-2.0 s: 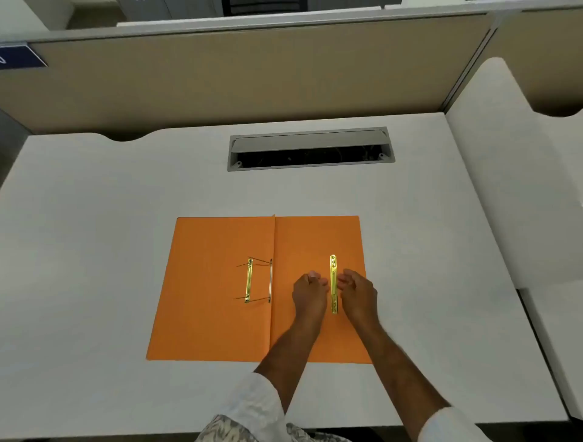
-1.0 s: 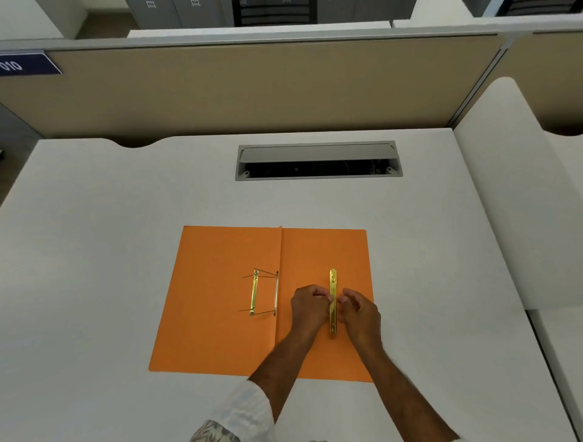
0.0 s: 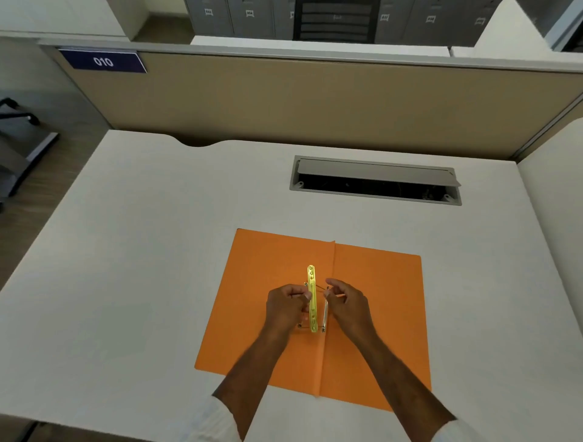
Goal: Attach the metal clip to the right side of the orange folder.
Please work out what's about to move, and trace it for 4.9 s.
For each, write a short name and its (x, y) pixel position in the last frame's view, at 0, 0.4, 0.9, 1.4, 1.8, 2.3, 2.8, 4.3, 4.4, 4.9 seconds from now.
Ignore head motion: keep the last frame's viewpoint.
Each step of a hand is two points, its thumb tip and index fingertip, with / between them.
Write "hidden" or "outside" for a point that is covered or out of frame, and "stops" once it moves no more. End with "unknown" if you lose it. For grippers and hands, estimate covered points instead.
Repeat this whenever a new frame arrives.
right hand: (327, 291)/(326, 279) (310, 285)/(309, 273) (313, 287)/(309, 283) (316, 287)/(312, 283) (322, 316)/(313, 310) (309, 323)/(306, 320) (311, 322)/(307, 321) (312, 287)/(310, 284) (315, 288)/(311, 284) (327, 310)/(332, 284)

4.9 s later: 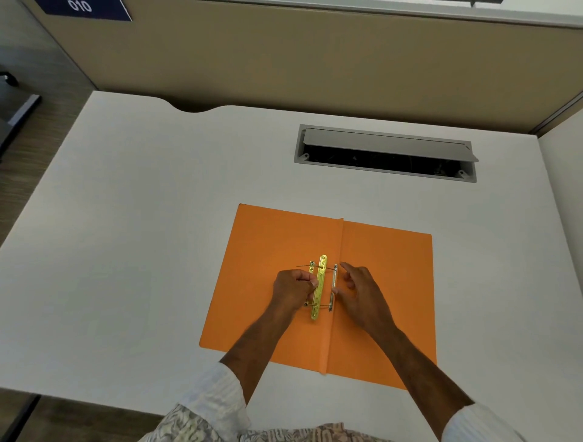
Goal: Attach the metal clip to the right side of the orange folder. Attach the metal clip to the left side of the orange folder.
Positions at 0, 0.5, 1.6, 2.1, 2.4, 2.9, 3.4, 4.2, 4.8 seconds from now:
long gold metal clip bar: (319, 287) (329, 289) (337, 291) stops
left hand: (315, 282)/(316, 283) (324, 285)/(325, 285) (335, 288)/(333, 288) (336, 287)/(333, 288) (335, 273)/(338, 268) (336, 266)/(337, 265) (338, 261)/(338, 260) (344, 265)/(344, 262) (342, 261)/(343, 260)
right hand: (333, 290)/(340, 263) (337, 306)/(336, 274) (330, 326)/(338, 285) (331, 324)/(337, 281) (332, 322)/(340, 277) (332, 321)/(343, 279) (332, 320)/(343, 277) (332, 322)/(341, 286) (334, 320)/(342, 279)

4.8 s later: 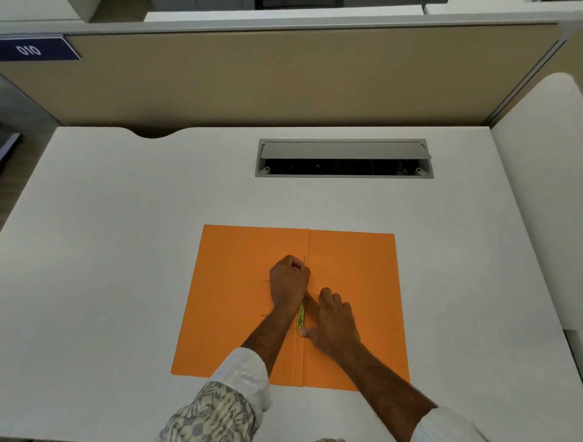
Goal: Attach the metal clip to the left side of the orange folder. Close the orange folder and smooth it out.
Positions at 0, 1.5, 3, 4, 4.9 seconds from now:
long gold metal clip bar: (302, 304) (299, 309) (297, 310) (297, 310) (293, 314)
left hand: (303, 270)/(305, 269) (295, 336)/(299, 338) (299, 338)/(304, 343) (291, 342)/(288, 344) (180, 349)/(166, 353)
right hand: (299, 330)/(305, 288) (300, 318)/(303, 288) (298, 317)/(302, 291) (296, 315)/(304, 289) (347, 376)/(356, 345)

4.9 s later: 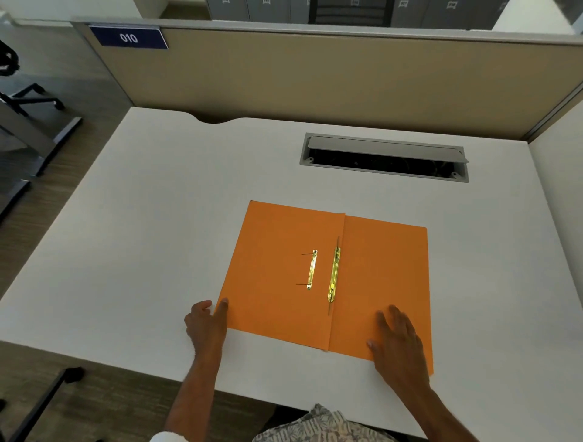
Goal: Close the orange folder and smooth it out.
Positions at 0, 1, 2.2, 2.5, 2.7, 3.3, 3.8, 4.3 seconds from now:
orange folder: (335, 279) (342, 280) (374, 282) (378, 285) (368, 283) (298, 249) (253, 217) (251, 187)
left hand: (223, 300)/(209, 304) (311, 303)/(310, 299) (438, 344)/(418, 311) (395, 339)/(390, 320) (360, 327)/(343, 299) (285, 291)/(271, 264) (241, 252)/(230, 232) (239, 214)/(230, 198)
right hand: (372, 348)/(383, 321) (383, 344)/(391, 331) (441, 355)/(443, 327) (412, 350)/(413, 324) (397, 340)/(396, 328) (315, 297)/(323, 288) (268, 268)/(277, 244) (265, 229)/(272, 206)

